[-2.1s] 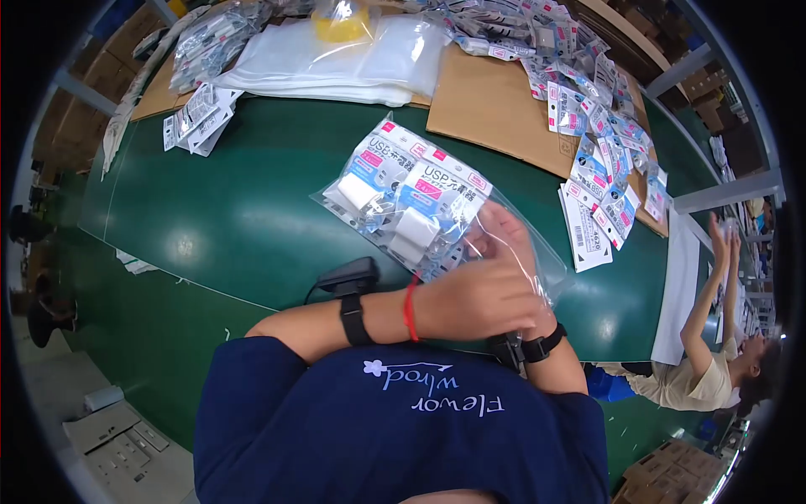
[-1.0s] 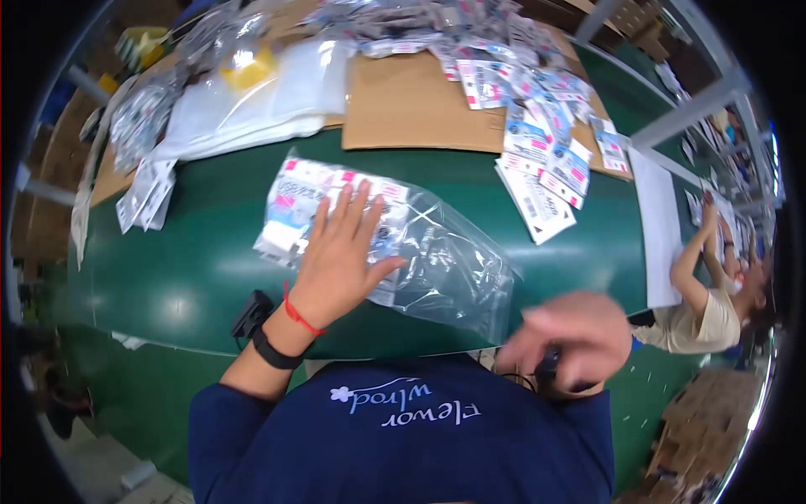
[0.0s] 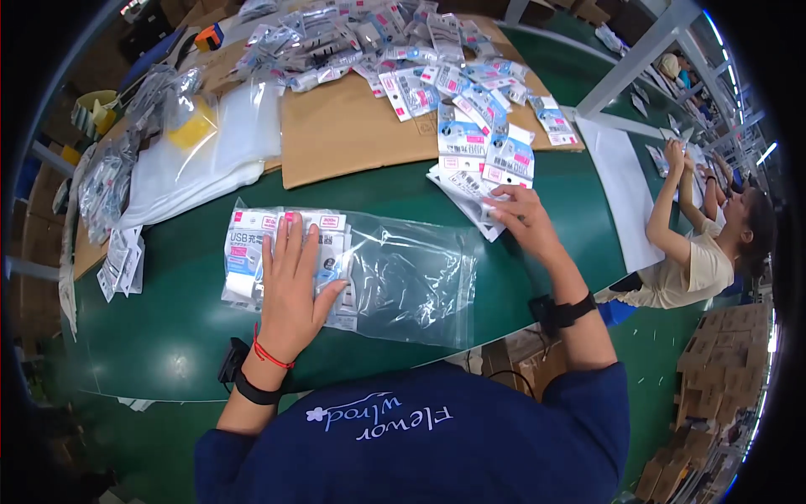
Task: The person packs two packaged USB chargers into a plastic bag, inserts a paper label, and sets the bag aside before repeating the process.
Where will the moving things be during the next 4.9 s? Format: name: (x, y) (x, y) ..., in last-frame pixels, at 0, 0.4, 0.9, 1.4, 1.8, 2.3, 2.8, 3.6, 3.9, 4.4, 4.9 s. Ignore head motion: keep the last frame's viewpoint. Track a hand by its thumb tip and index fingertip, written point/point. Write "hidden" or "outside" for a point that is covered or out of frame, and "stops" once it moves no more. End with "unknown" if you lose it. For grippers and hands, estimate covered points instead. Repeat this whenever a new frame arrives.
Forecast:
clear plastic bag of USB chargers: (350, 273) (350, 273) (350, 273) (350, 273) (320, 284) (312, 272) (316, 267) (317, 282) (307, 283) (313, 279) (321, 291)
white paper label: (472, 199) (342, 207) (436, 196) (436, 278) (339, 245) (308, 241) (302, 222) (303, 236) (298, 241) (300, 234) (310, 234)
left hand: (342, 282)/(317, 226) (325, 220)/(337, 184) (308, 224)/(328, 196) (206, 251)/(213, 226) (201, 273)/(204, 253) (223, 234)/(243, 225) (231, 213)/(250, 207) (225, 217)/(251, 214) (222, 219)/(250, 215) (226, 215)/(254, 212) (275, 221)/(267, 199)
right hand: (499, 210)/(493, 193) (420, 234)/(413, 207) (493, 213)/(491, 213) (483, 272)/(481, 275) (394, 242)/(388, 245) (367, 247)/(366, 245) (359, 236)/(356, 235) (348, 292)/(347, 281) (350, 281)/(351, 286) (347, 265)/(348, 273) (400, 259)/(391, 243)

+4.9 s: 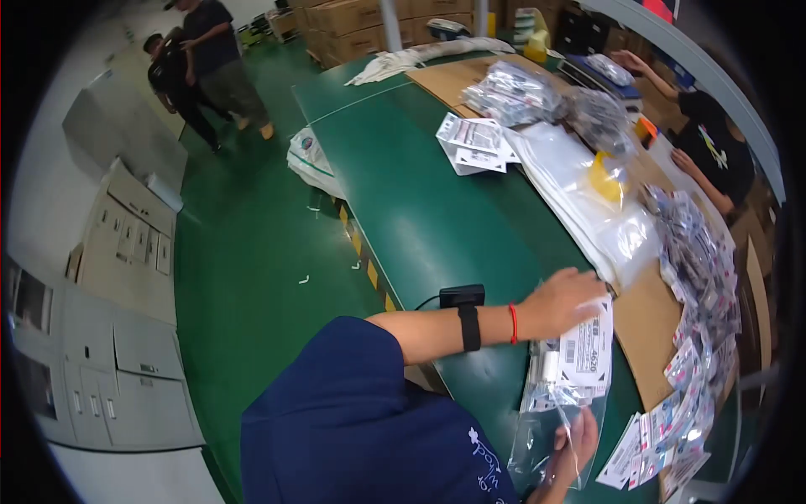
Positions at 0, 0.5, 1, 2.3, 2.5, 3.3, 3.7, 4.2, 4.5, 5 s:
clear plastic bag of USB chargers: (564, 384) (566, 386) (561, 407) (569, 421) (562, 409) (545, 390) (546, 365) (569, 320) (581, 308) (578, 301)
white paper label: (586, 346) (587, 326) (582, 326) (582, 326) (582, 326) (576, 329) (565, 332) (583, 325) (589, 325) (583, 321)
left hand: (592, 317)/(602, 300) (563, 380)/(596, 353) (490, 472)/(498, 472) (507, 427)/(529, 429) (516, 404)/(532, 407) (489, 376)/(506, 373) (489, 386)/(510, 387) (528, 342)/(543, 339) (543, 319)/(556, 313) (550, 319)/(552, 316)
right hand: (575, 418)/(580, 404) (562, 475)/(569, 458) (501, 490)/(510, 487) outside outside (575, 433)/(595, 408) (529, 427)/(528, 401) (611, 382)/(595, 378) (631, 360)/(624, 353) (615, 326)/(616, 312)

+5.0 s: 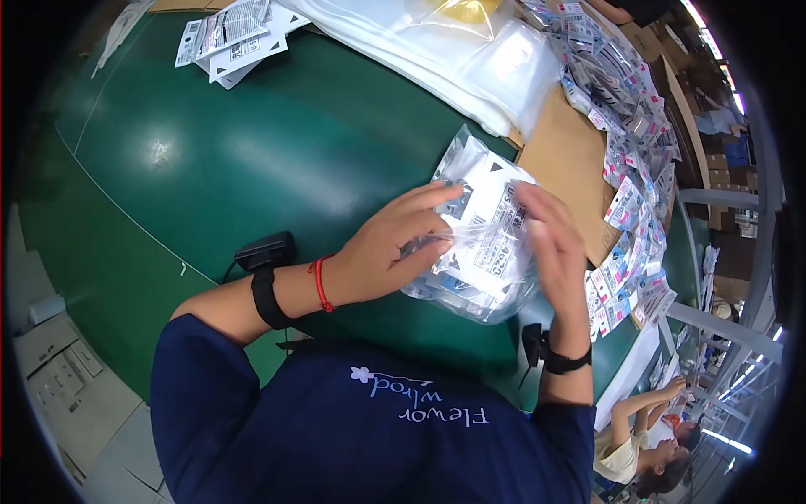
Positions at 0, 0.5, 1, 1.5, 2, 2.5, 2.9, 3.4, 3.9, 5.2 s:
white paper label: (491, 227) (481, 225) (498, 229) (499, 232) (500, 228) (503, 233) (493, 245) (490, 231) (492, 220) (497, 223)
left hand: (443, 246)/(443, 239) (444, 244)/(444, 241) (430, 221)/(440, 217) (399, 198)/(417, 228) (438, 241)/(465, 222) (503, 233)/(519, 227) (540, 209)/(548, 202) (527, 176)/(526, 193) (461, 144)/(463, 165) (418, 241)/(418, 229)
right hand: (540, 224)/(536, 197) (499, 209)/(506, 181) (569, 263)/(551, 239) (583, 276)/(562, 246) (597, 264)/(579, 230) (582, 238)/(590, 198) (574, 221)/(585, 186) (558, 203)/(567, 174) (559, 207)/(565, 181) (559, 209)/(566, 182)

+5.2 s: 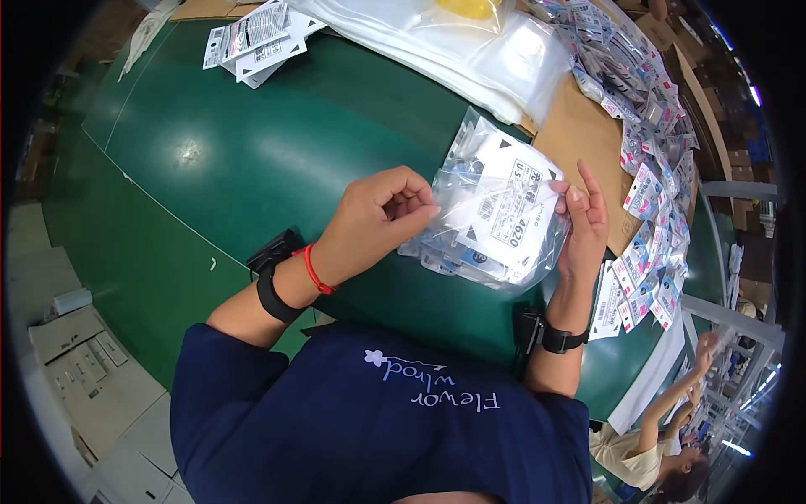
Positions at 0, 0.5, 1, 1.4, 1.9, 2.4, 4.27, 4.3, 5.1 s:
clear plastic bag of USB chargers: (494, 212) (495, 208) (498, 209) (491, 205) (478, 193) (476, 188) (473, 196) (474, 195) (493, 177)
white paper label: (510, 205) (511, 196) (513, 195) (510, 194) (500, 189) (500, 183) (496, 198) (496, 197) (515, 174)
left hand: (430, 220)/(430, 209) (418, 254)/(428, 252) (443, 231)/(438, 224) (457, 153)/(462, 159) (493, 86)/(485, 101) (498, 82)/(491, 83) (472, 127)/(464, 142) (470, 125)/(464, 140) (496, 126)/(503, 123)
right hand: (572, 191)/(578, 166) (577, 234)/(581, 242) (580, 230)/(583, 227) (577, 200)/(587, 175) (571, 191)/(585, 168) (577, 197)/(595, 179) (520, 177)/(520, 153) (520, 175)/(520, 151) (580, 200)/(572, 181)

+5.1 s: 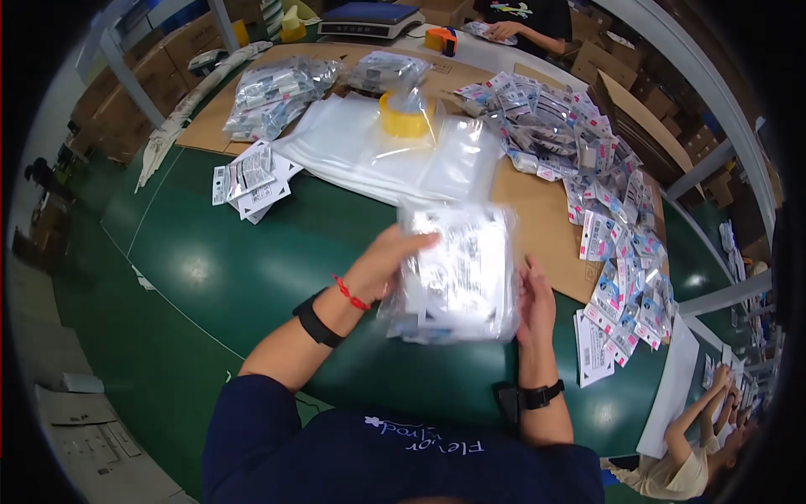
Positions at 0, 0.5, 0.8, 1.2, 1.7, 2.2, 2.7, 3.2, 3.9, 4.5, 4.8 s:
clear plastic bag of USB chargers: (453, 273) (448, 64) (455, 79) (455, 79) (455, 79) (455, 79) (455, 79) hidden hidden hidden hidden
empty clear plastic bag: hidden hidden (408, 158) (400, 145) (398, 58) (438, 309) (417, 332) (417, 332) (419, 333) (466, 330) (466, 330)
yellow tape roll: (407, 113) (407, 113) (407, 113) (407, 113) (407, 113) (407, 113) (407, 113) (429, 81) (413, 112) stops
stack of packaged USB chargers: hidden hidden hidden hidden hidden (606, 300) (606, 300) (606, 300) (606, 300) (606, 300) (610, 276)
left hand: (436, 234)/(447, 227) (432, 71)/(433, 73) (429, 158)/(422, 150) (413, 144)/(409, 142) (425, 48)/(431, 46) (491, 358)/(506, 331) (421, 176)/(415, 149) (421, 160)/(402, 139) (409, 319)/(416, 273) (442, 299)/(450, 254) (479, 324)/(503, 284)
right hand: (536, 269)/(528, 254) (523, 271)/(511, 258) (520, 274)/(511, 260) (516, 275)/(508, 260) (508, 267)/(500, 253) (560, 297)/(566, 267) (450, 140)/(454, 106) (434, 107)/(433, 90) (446, 354)/(434, 309) (586, 340)/(599, 307) (612, 291)/(615, 272)

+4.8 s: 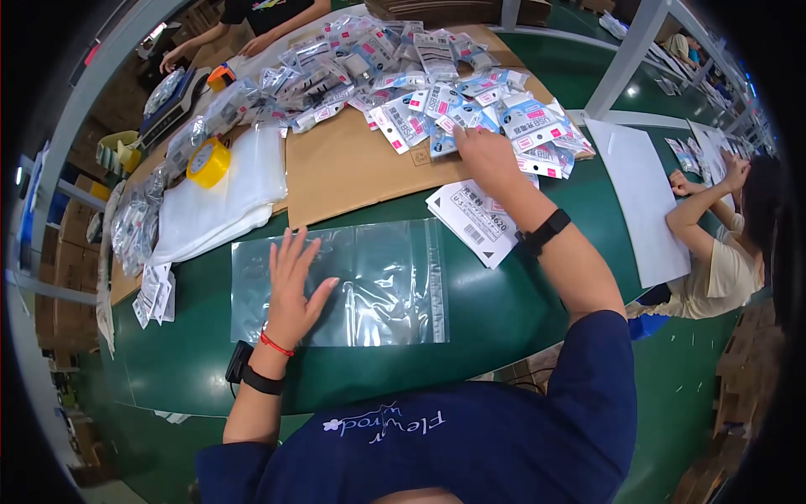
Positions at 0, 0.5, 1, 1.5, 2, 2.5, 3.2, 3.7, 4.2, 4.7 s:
stack of packaged USB chargers: (456, 141) (307, 175) (285, 209) (319, 200) (309, 248) (294, 278) (328, 250) (322, 229) (346, 228) (467, 234)
packaged USB charger: (531, 126) (531, 126) (531, 126) (531, 126) (531, 126) (515, 150) (353, 310) (347, 273) (366, 246) (481, 242)
left hand: (331, 283)/(315, 239) (342, 209)/(295, 174) (262, 215)/(287, 196) (310, 230)/(329, 216) (278, 245)/(321, 229) (265, 266)/(261, 224) (309, 234)/(314, 187) (305, 225)/(320, 185) (305, 219)/(300, 186) (400, 273)/(392, 274)
right hand: (471, 153)/(460, 133) (329, 189)/(323, 155) (358, 221)/(351, 209) (339, 210)/(342, 191) (334, 267)/(306, 255) (530, 158)/(558, 133) (364, 266)/(315, 188) (327, 208)/(337, 135) (374, 218)/(373, 192) (479, 215)/(475, 203)

